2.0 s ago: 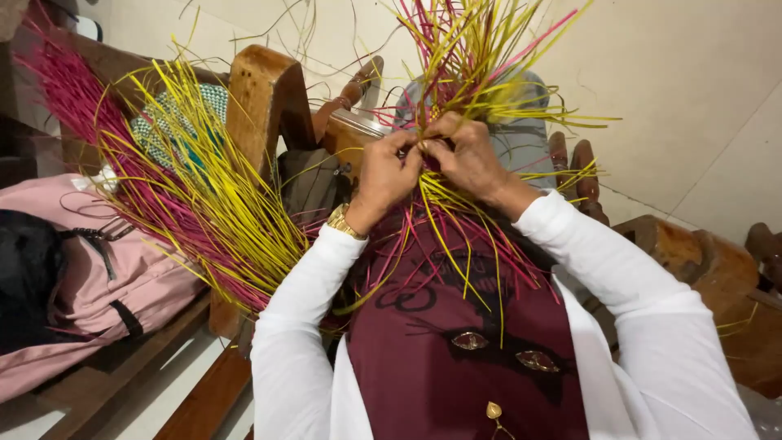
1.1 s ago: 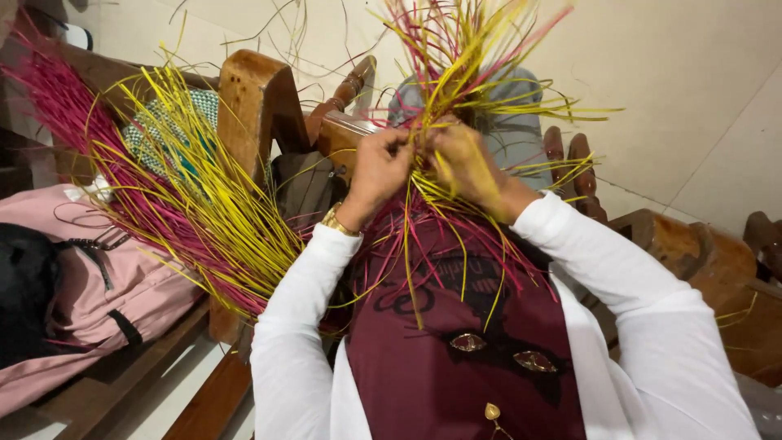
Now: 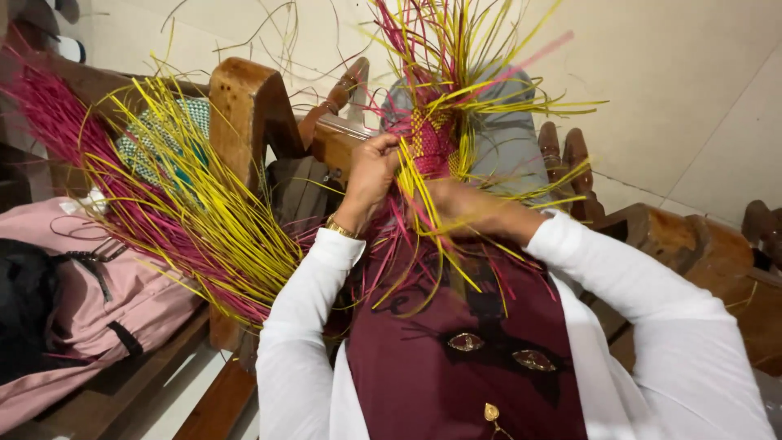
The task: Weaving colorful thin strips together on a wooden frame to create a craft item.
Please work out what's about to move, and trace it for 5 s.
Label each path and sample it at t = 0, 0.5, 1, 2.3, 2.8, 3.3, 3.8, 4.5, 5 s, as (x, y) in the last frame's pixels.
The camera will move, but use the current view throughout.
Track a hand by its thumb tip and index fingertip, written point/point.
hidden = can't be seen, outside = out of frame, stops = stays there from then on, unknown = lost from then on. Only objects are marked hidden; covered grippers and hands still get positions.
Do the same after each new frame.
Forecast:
left hand: (410, 150)/(405, 141) (417, 152)/(408, 142) (416, 154)/(420, 128) (393, 155)/(403, 154) (410, 159)/(409, 160) (402, 148)/(409, 143) (409, 152)/(418, 145) (410, 154)/(412, 144) (404, 151)/(409, 152)
right hand: (422, 233)/(418, 224) (421, 133)/(416, 127) (419, 151)/(415, 153) (407, 142)/(405, 139) (411, 134)/(414, 137) (410, 147)/(413, 156) (412, 140)/(412, 129) (419, 133)/(415, 131) (418, 164)/(416, 160)

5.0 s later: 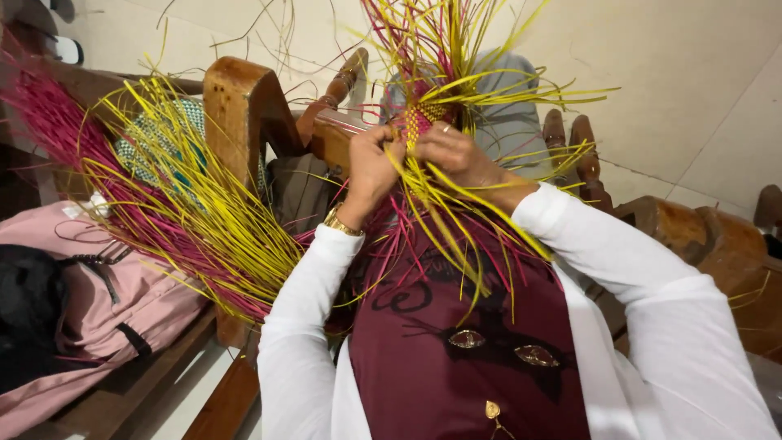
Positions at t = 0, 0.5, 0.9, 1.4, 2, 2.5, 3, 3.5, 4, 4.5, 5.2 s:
partly woven yellow and pink strip craft: (433, 142) (432, 142) (431, 142) (429, 143) (427, 140) (424, 142) (427, 143) (425, 138) (429, 141) (421, 148) (420, 154)
left hand: (397, 146)/(403, 147) (410, 144)/(407, 138) (403, 145)/(404, 139) (399, 133)/(401, 136) (387, 141)/(390, 145) (383, 144)/(391, 145) (399, 142)/(401, 143) (395, 137)/(400, 137) (400, 137)/(404, 135) (391, 142)/(398, 143) (396, 165)/(392, 156)
right hand: (411, 160)/(409, 156) (415, 133)/(410, 133) (411, 137)/(402, 127) (412, 143)/(410, 142) (410, 148)/(402, 137) (398, 135)/(400, 134) (386, 134)/(386, 126) (401, 149)/(399, 151) (408, 129)/(403, 119) (387, 180)/(381, 172) (402, 170)/(388, 159)

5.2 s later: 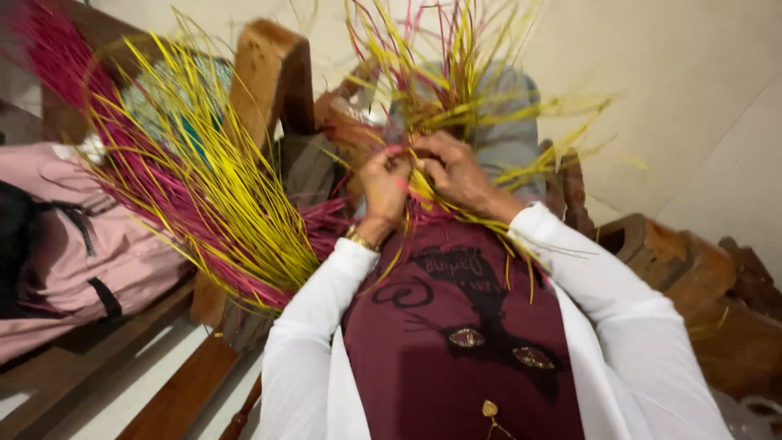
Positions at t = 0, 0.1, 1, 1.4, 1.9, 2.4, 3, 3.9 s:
left hand: (410, 162)/(407, 152) (414, 161)/(413, 152) (414, 148)/(405, 152) (405, 153)/(411, 153) (404, 154)/(411, 155) (407, 155)/(408, 158) (410, 156)/(417, 155) (414, 145)/(420, 144)
right hand: (421, 164)/(410, 151) (418, 161)/(408, 148) (392, 184)/(386, 175) (424, 156)/(419, 140) (409, 153)/(411, 150) (429, 156)/(420, 155) (418, 151)/(415, 151) (425, 153)/(419, 147)

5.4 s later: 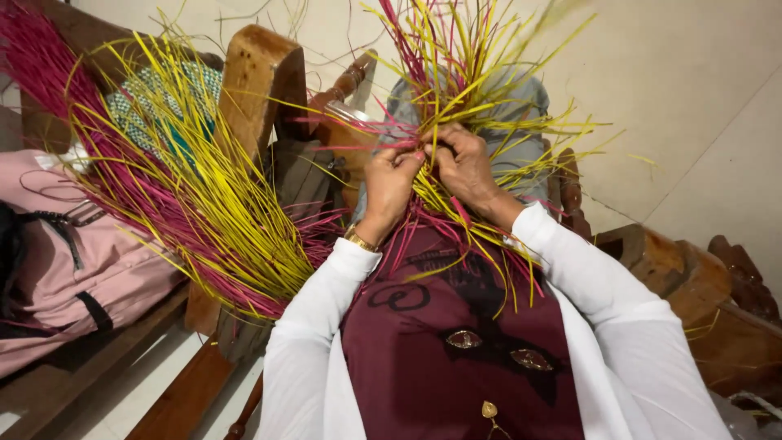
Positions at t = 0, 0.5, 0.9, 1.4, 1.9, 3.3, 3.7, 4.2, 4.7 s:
partly woven yellow and pink strip craft: (447, 149) (450, 140) (447, 151) (446, 153) (439, 149) (431, 143) (430, 145) (437, 150) (435, 151)
left hand: (419, 157)/(415, 146) (427, 163)/(418, 170) (420, 162)/(418, 152) (421, 165)/(428, 165) (410, 163)/(412, 141) (405, 149)/(411, 155) (401, 153)/(410, 158) (407, 157)/(412, 151) (403, 152)/(408, 155)
right hand: (428, 145)/(425, 141) (428, 151)/(427, 147) (430, 151)/(426, 142) (422, 157)/(415, 153) (404, 181)/(406, 177) (403, 154)/(403, 140) (415, 154)/(410, 152) (416, 149)/(415, 144) (413, 186)/(409, 186)

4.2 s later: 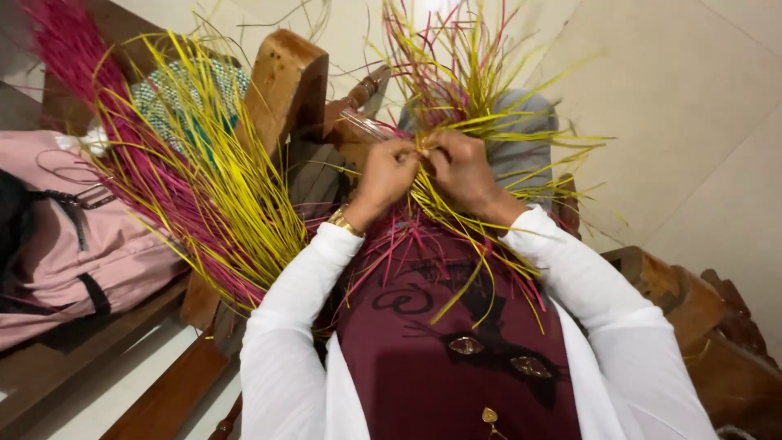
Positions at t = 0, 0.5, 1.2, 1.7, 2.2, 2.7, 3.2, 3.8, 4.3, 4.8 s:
left hand: (415, 159)/(421, 154) (412, 153)/(417, 157) (420, 154)/(423, 145) (418, 149)/(411, 162) (409, 153)/(417, 153) (427, 163)/(425, 155) (424, 157)/(419, 148) (422, 152)/(426, 134) (419, 151)/(412, 130) (419, 152)/(421, 148)
right hand: (426, 151)/(425, 146) (420, 187)/(416, 187) (437, 155)/(428, 155) (417, 175)/(413, 167) (426, 155)/(424, 155) (431, 145)/(424, 146) (431, 147)/(426, 143) (423, 156)/(428, 149) (430, 148)/(429, 145) (384, 218)/(377, 213)

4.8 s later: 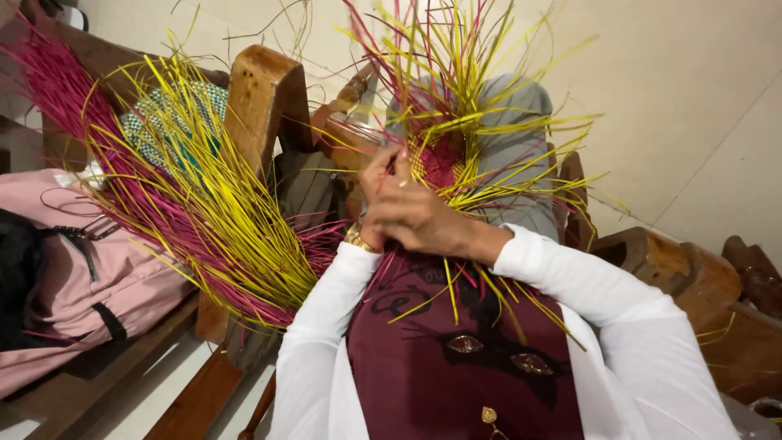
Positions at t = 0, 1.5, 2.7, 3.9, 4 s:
left hand: (407, 155)/(409, 151) (395, 150)/(399, 151) (381, 145)/(382, 145) (398, 141)/(385, 127) (401, 141)/(394, 129)
right hand: (374, 226)/(367, 222) (414, 187)/(412, 176) (413, 204)/(408, 181) (400, 173)/(407, 140) (400, 173)/(406, 139)

